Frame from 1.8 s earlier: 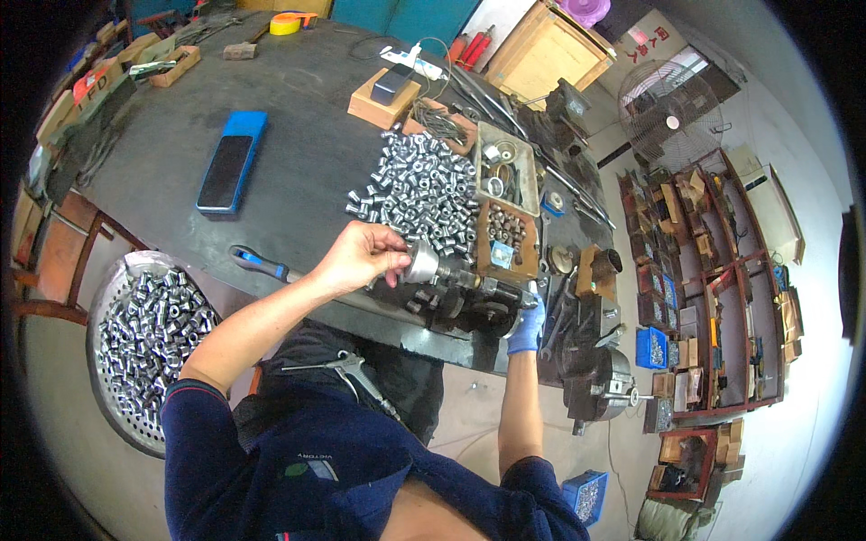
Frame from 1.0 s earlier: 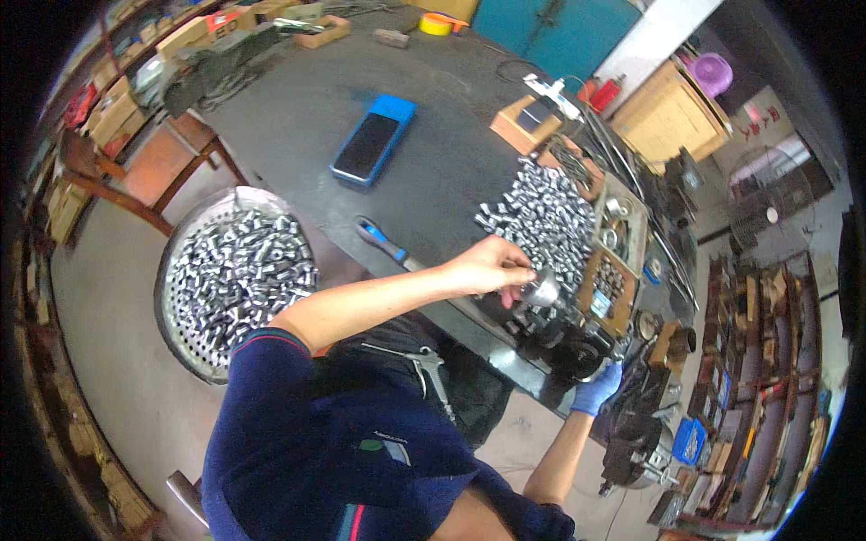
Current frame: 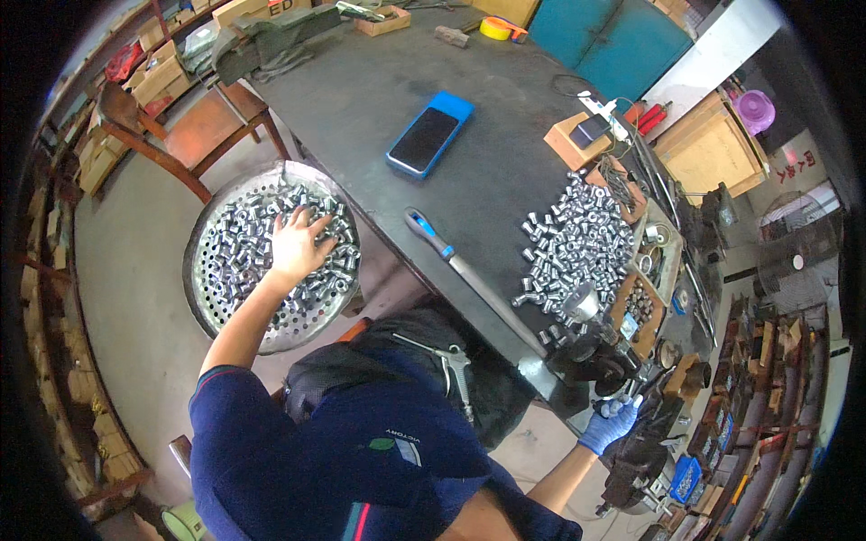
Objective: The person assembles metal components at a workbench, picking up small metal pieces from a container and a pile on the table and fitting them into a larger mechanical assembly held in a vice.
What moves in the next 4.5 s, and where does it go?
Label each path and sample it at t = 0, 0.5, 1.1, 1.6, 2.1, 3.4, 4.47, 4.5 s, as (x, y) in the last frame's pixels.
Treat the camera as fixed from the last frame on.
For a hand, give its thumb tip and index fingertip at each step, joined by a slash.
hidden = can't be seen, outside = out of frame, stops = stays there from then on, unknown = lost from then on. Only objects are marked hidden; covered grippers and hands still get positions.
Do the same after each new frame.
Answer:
metal hand crank of tapping machine: (625, 396) (622, 395) (623, 396) (618, 400) (620, 401) (629, 404) (632, 374) (636, 373)
small silver elbow fitting: hidden hidden hidden hidden (530, 251) (568, 290) stops
left hand: (333, 241)/(329, 216) (283, 236)/(283, 226) (232, 234)/(227, 230) (465, 240)/(475, 223) (527, 256)/(531, 253) (568, 293)/(572, 290) stops
right hand: (643, 400)/(628, 399) (641, 400)/(627, 398) (639, 398)/(625, 401) (637, 403)/(622, 402) (638, 406)/(626, 402) (650, 413)/(635, 410) (649, 365)/(640, 365) (654, 362)/(645, 362)

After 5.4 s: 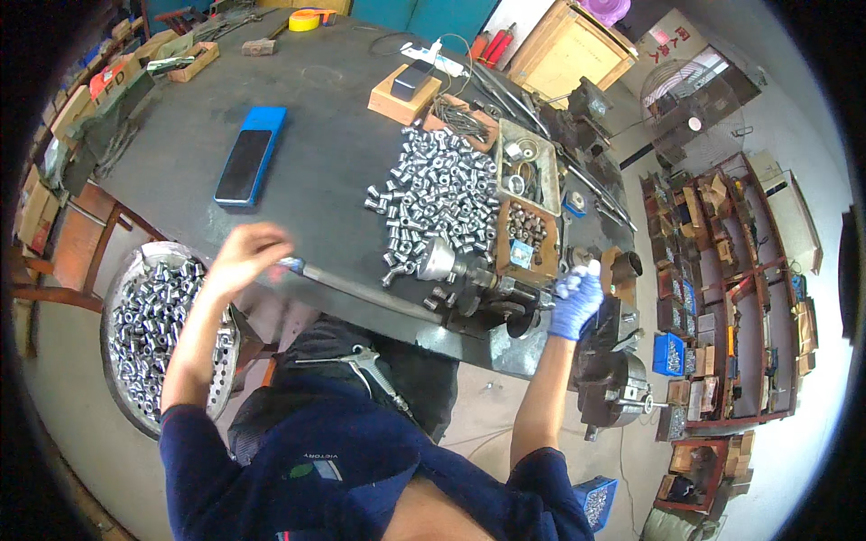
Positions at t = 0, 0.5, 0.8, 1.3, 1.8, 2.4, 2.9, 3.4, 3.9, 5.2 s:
metal hand crank of tapping machine: (571, 281) (546, 329) (544, 320) (546, 324) (558, 336) (557, 297) (546, 312) (580, 318) (565, 278) (544, 320)
small silver elbow fitting: hidden (389, 278) (394, 261) (418, 250) (422, 255) (430, 251) (421, 254) (419, 255) (351, 255) hidden
left hand: (288, 248)/(290, 246) (323, 282)/(317, 270) (383, 284)/(386, 274) (419, 253)/(424, 246) (419, 263)/(429, 253) (426, 262)/(434, 248) (424, 258)/(424, 256) (421, 241)/(419, 252) (354, 242)/(352, 244) (388, 249)/(394, 236)
right hand: (594, 266)/(586, 272) (565, 325)/(553, 330) (559, 311)/(550, 315) (568, 320)/(551, 322) (588, 334)/(567, 336) (576, 285)/(561, 282) (554, 308)/(545, 307) (617, 318)/(597, 320) (584, 262)/(574, 264) (556, 315)/(547, 306)

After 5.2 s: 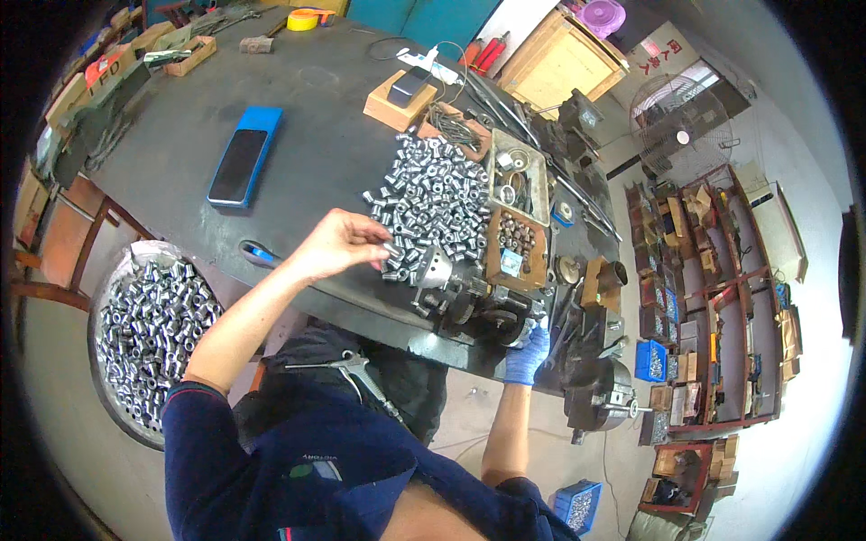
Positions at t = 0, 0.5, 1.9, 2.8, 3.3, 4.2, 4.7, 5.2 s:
metal hand crank of tapping machine: (532, 325) (535, 337) (555, 282) (540, 334) (568, 297) (564, 327) (531, 318) (533, 326)
small silver elbow fitting: (391, 249) (416, 260) (417, 260) (415, 260) (413, 260) (183, 292) hidden hidden
small silver elbow fitting: hidden hidden hidden hidden hidden (366, 199) (380, 197) (409, 257)
left hand: (383, 254)/(389, 241) (410, 267)/(421, 252) (414, 269)/(422, 256) (419, 255)/(408, 272) (417, 245)/(406, 270) (186, 301)/(177, 291) (377, 220)/(378, 209) (401, 257)/(408, 250)
right hand: (543, 320)/(535, 312) (556, 332)/(540, 337) (576, 265)/(563, 273) (562, 330)/(545, 334) (592, 285)/(584, 288) (604, 325)/(588, 325) (545, 313)/(535, 314) (549, 322)/(538, 324)

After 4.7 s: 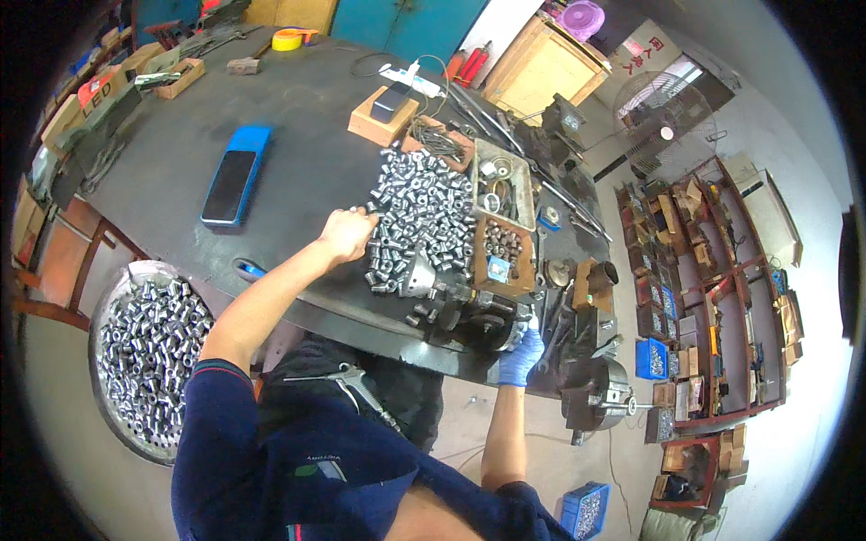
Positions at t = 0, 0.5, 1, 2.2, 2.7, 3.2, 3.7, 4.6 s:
metal hand crank of tapping machine: (522, 325) (525, 333) (529, 346) (560, 305) (525, 318) (544, 288) (525, 333) (527, 323)
small silver elbow fitting: (368, 212) (395, 269) (404, 270) (403, 273) (405, 273) (405, 269) (402, 274) hidden
left hand: (366, 235)/(367, 225) (388, 269)/(395, 262) (401, 273)/(408, 267) (401, 280)/(410, 266) (401, 281)/(408, 265) (409, 262)/(400, 278) (407, 260)/(391, 282) (285, 235)/(273, 237)
right hand: (536, 319)/(526, 320) (541, 327)/(530, 330) (550, 340)/(535, 344) (593, 295)/(574, 303) (532, 311)/(521, 305) (564, 270)/(553, 281) (544, 328)/(531, 335) (536, 318)/(530, 309)

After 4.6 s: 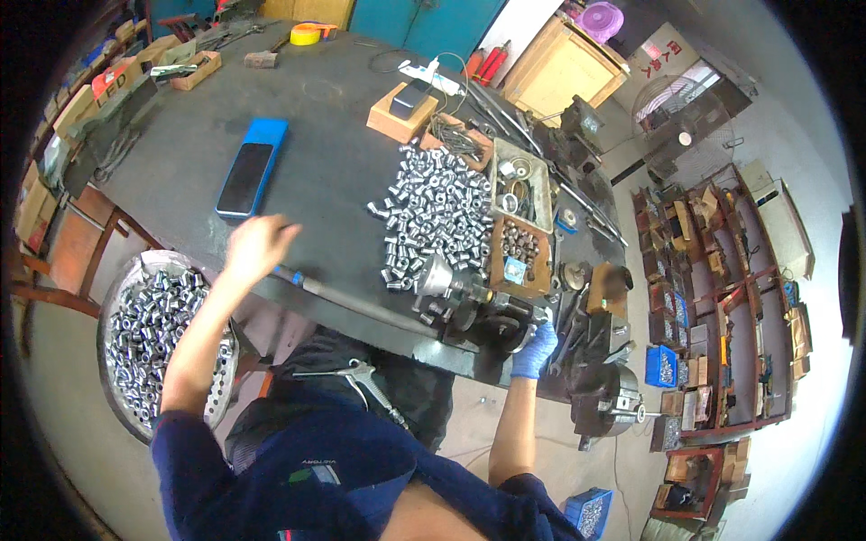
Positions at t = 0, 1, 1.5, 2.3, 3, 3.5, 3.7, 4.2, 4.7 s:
metal hand crank of tapping machine: (539, 322) (534, 330) (540, 346) (538, 309) (555, 345) (561, 292) (567, 333) (536, 317) (534, 331)
small silver elbow fitting: hidden (414, 260) (416, 269) (416, 269) (414, 271) (324, 270) (204, 299) hidden hidden
small silver elbow fitting: hidden hidden hidden hidden hidden hidden (378, 216) (376, 214) (360, 228)
left hand: (295, 230)/(283, 232) (409, 262)/(417, 252) (411, 275)/(419, 264) (411, 279)/(419, 262) (413, 261)/(409, 276) (327, 260)/(325, 262) (211, 300)/(207, 304) (363, 216)/(366, 202) (362, 233)/(357, 227)
right hand: (547, 317)/(542, 308) (549, 327)/(538, 319) (567, 342)/(548, 346) (545, 293)/(536, 295) (586, 343)/(565, 345) (585, 279)/(576, 283) (606, 332)/(586, 331) (544, 315)/(537, 305) (548, 324)/(538, 328)

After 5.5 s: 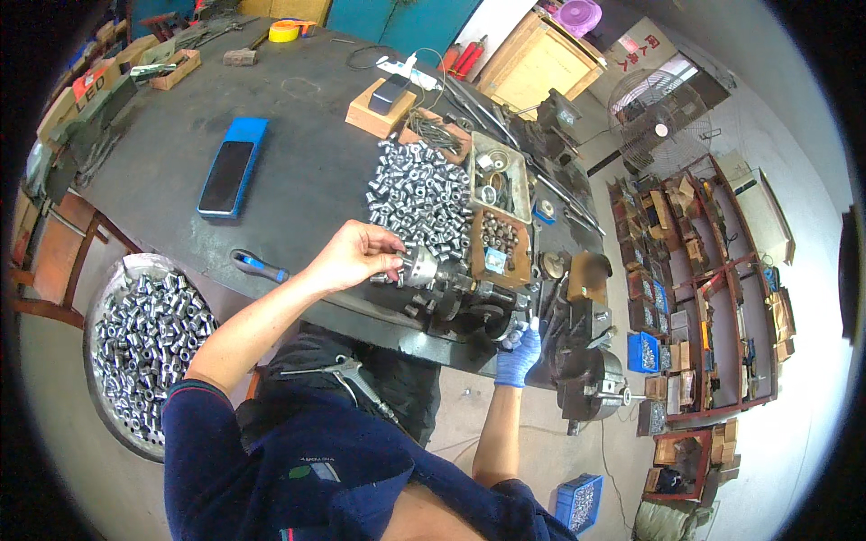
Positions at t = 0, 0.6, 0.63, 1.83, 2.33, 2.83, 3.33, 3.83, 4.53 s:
metal hand crank of tapping machine: (520, 326) (535, 336) (537, 336) (521, 329) (554, 288) (521, 314) (557, 320) (520, 308) (522, 326)
small silver elbow fitting: (405, 258) (407, 262) (406, 263) (405, 263) (404, 260) (400, 260) (175, 288) hidden hidden
small silver elbow fitting: hidden hidden hidden hidden hidden hidden hidden (368, 202) (375, 233)
left hand: (400, 262)/(405, 255) (402, 269)/(409, 258) (402, 270)/(410, 258) (401, 270)/(406, 258) (401, 259)/(402, 262) (395, 257)/(396, 254) (178, 301)/(176, 299) (365, 214)/(366, 208) (376, 236)/(379, 227)
right hand: (539, 321)/(526, 327) (560, 329)/(543, 336) (562, 329)/(545, 336) (537, 317)/(523, 326) (581, 278)/(569, 279) (530, 304)/(522, 308) (586, 316)/(569, 319) (530, 303)/(521, 297) (537, 322)/(525, 321)

